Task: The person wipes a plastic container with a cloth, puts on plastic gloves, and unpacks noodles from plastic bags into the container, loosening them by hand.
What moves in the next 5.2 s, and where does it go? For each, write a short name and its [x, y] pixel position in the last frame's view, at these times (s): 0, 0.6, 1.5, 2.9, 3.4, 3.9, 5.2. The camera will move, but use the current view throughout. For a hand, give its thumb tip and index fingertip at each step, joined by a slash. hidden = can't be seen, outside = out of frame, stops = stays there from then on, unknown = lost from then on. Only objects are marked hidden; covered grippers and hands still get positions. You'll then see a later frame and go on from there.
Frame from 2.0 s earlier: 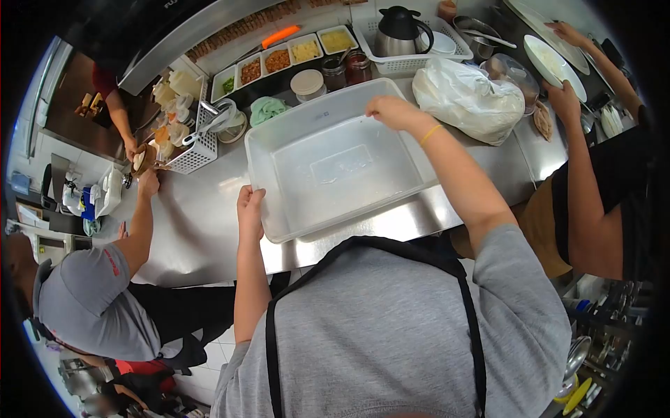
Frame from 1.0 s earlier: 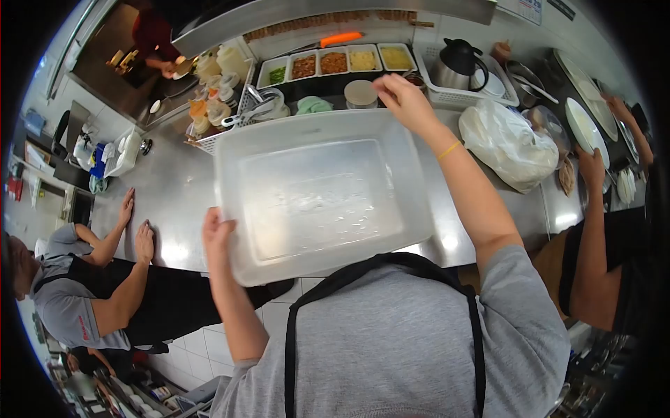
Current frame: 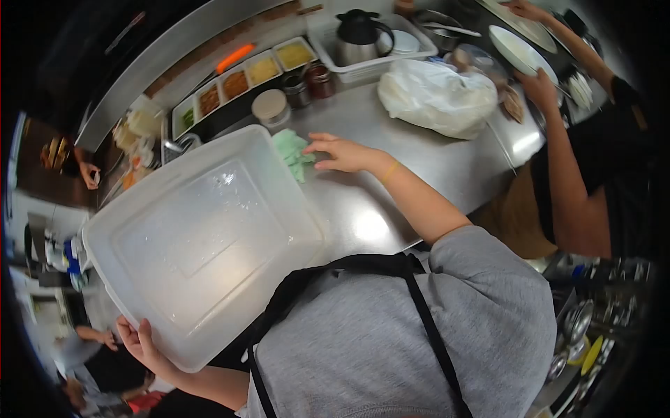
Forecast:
clear plastic container: [201, 246] [259, 198] [282, 189] [279, 195] [295, 187] [296, 181] [277, 153]
green cloth: [293, 152] [281, 164] stops
beige cloth: [512, 103] [512, 97] [426, 156] [418, 165] [383, 193] [387, 209] [442, 186]
left hand: [141, 319]/[137, 319] [157, 277]/[147, 276] [197, 253]/[177, 248] [194, 254]/[179, 244] [211, 246]/[193, 238] [219, 253]/[199, 251] [209, 265]/[184, 258]
right hand: [321, 163]/[315, 152] [514, 107]/[521, 99] [445, 140]/[440, 133] [447, 147]/[446, 135] [383, 183]/[372, 178] [366, 195]/[359, 194] [344, 203]/[338, 203]

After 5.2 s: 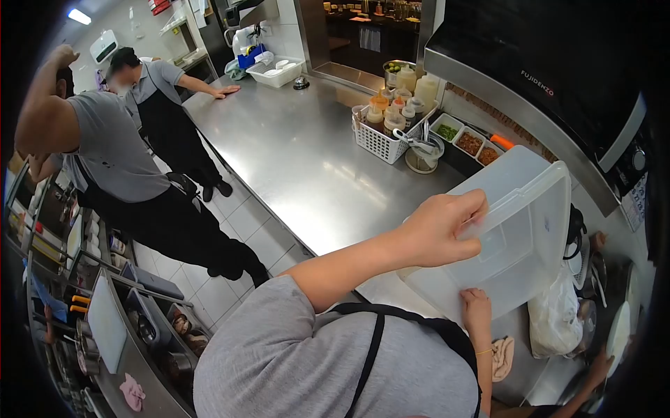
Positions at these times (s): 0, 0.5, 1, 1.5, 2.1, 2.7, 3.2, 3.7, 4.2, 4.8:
clear plastic container: [500, 238] [488, 243] [488, 247] [503, 213] [494, 188] [502, 195] [481, 296] [477, 290] stops
green cloth: [484, 243] [484, 243] [484, 243] [484, 243] [484, 243] [484, 243] [484, 243] [484, 243] [480, 201] [473, 160]
beige cloth: [502, 357] [502, 357] [502, 357] [496, 355] [496, 354] [455, 309] [525, 367] [528, 358] stops
left hand: [470, 243]/[471, 223] [455, 233]/[455, 221] [453, 218]/[455, 208] [447, 192]/[438, 170] [437, 197]/[433, 193] [439, 193]/[431, 181] [440, 259]/[441, 253] [447, 227]/[461, 215] [458, 196]/[459, 186] [459, 160]/[459, 149]
right hand: [466, 299]/[463, 295] [472, 319]/[472, 312] [455, 377]/[459, 371] [498, 353]/[511, 347] [496, 352]/[510, 346] [451, 325]/[455, 315] [527, 368]/[529, 363] [512, 359]/[523, 356] stops

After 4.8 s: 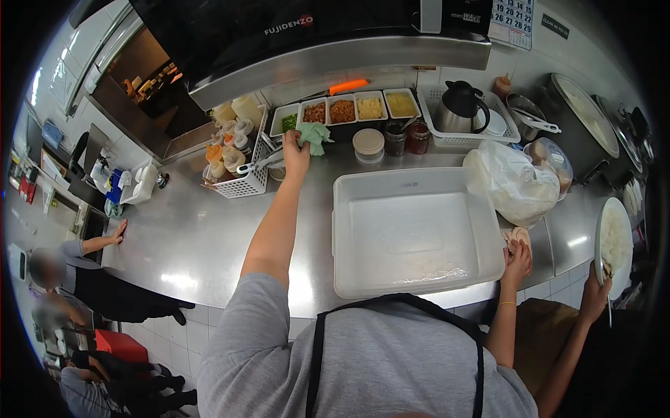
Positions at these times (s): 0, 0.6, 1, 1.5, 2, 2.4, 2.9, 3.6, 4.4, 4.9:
green cloth: [313, 136] [322, 159] stops
beige cloth: [517, 239] [516, 241] [519, 241] [500, 230] [502, 251] stops
clear plastic glove: hidden hidden hidden hidden [260, 135] [240, 149] [322, 104] [435, 196] [418, 207] [413, 200]
crumpled clear plastic glove: hidden hidden hidden hidden [292, 171] [269, 191] [338, 142] [395, 233] [425, 234] [437, 240]
left hand: [308, 143]/[300, 135] [193, 117]/[212, 87] [207, 97]/[210, 80] [219, 86]/[223, 77] [285, 161]/[287, 152] [259, 179]/[260, 171] [322, 121]/[323, 121] [399, 203]/[399, 208] [398, 214]/[398, 196] [379, 199]/[380, 196]
right hand: [508, 250]/[515, 241] [507, 250]/[515, 242] [507, 252]/[516, 243] [501, 234]/[495, 231] [515, 203]/[511, 197] [414, 240]/[411, 237] [406, 248]/[405, 246] [436, 209]/[436, 199] [430, 209]/[437, 194] [442, 242]/[439, 225]

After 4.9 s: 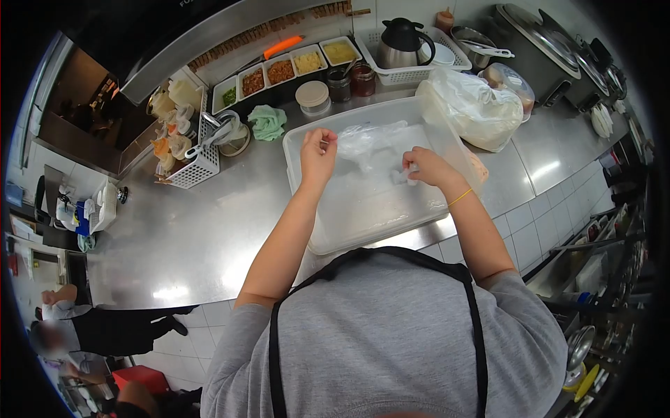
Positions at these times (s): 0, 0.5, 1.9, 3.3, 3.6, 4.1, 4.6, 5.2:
clear plastic glove: [368, 139] [379, 149] [358, 145] [358, 145] [358, 145] hidden hidden [367, 154]
crumpled clear plastic glove: [403, 175] [435, 128] [344, 200] stops
clear plastic glove: hidden hidden hidden [384, 153] [387, 147] [399, 151] [399, 141] [454, 126]
left hand: [332, 145]/[332, 140] [362, 149]/[358, 134] [133, 103]/[138, 78] [348, 114]/[352, 122] [387, 145]/[397, 141] [366, 148]/[362, 134] [359, 141]/[360, 135] [354, 181]/[350, 161]
right hand: [409, 176]/[403, 159] [442, 130]/[442, 125] [414, 174]/[415, 162] [411, 138]/[398, 138] [418, 138]/[390, 133] [431, 151]/[416, 138] [444, 138]/[425, 122] [470, 146]/[491, 123]

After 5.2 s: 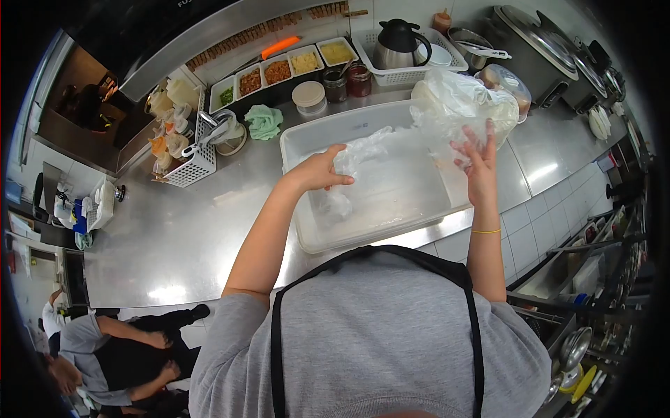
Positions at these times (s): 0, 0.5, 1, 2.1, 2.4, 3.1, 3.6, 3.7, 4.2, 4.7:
clear plastic glove: [361, 154] [326, 124] [179, 97] hidden hidden hidden hidden hidden hidden hidden
clear plastic glove: [448, 125] [421, 146] [415, 148] [416, 154] [414, 154] [407, 158] [417, 152] [420, 151] [412, 158] [411, 157]
left hand: [348, 180]/[345, 160] [310, 126]/[306, 125] [170, 98]/[169, 89] [138, 86]/[139, 72] [128, 89]/[130, 74] [163, 105]/[172, 86] [228, 85]/[235, 79] [319, 117]/[322, 115] [361, 158]/[359, 149] [364, 150]/[361, 148]
right hand: [464, 146]/[485, 123] [426, 164]/[441, 132] [425, 166]/[434, 142] [423, 166]/[426, 151] [423, 166]/[425, 152] [421, 167]/[422, 157] [434, 159]/[441, 139] [438, 156]/[446, 135] stops

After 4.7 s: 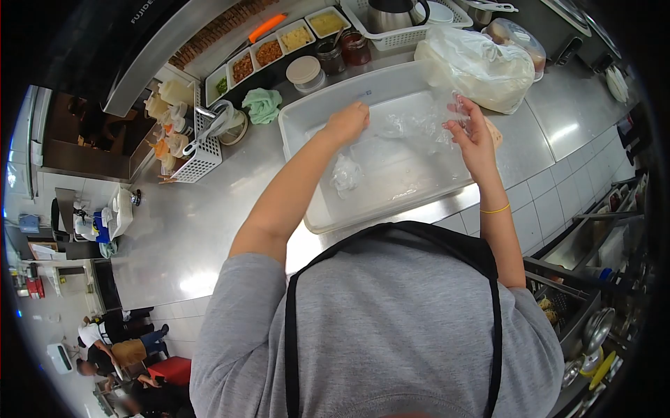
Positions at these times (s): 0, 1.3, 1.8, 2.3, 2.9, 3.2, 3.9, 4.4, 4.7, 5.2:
crumpled clear plastic glove: [345, 173] [370, 139] [363, 112] [361, 121] [367, 121] [366, 120] [370, 121] [408, 101] [414, 86] [414, 64]
clear plastic glove: [421, 123] hidden [433, 143] [433, 143] [433, 143] [433, 143] [433, 143] hidden hidden hidden
left hand: [368, 121]/[365, 119] [350, 131]/[351, 134] [298, 114]/[298, 118] [309, 114]/[303, 113] [321, 117]/[312, 111] [321, 118]/[309, 108] [333, 128]/[327, 122] [409, 130]/[401, 129] [435, 146]/[428, 147] [441, 127]/[431, 132]
right hand: [450, 123]/[456, 99] [383, 133]/[389, 130] [432, 93]/[433, 99] [414, 254]/[409, 249] [413, 289]/[394, 272] [427, 270]/[429, 263] [496, 136]/[496, 135] [405, 137]/[392, 117] [426, 86]/[410, 78] [414, 88]/[416, 64]

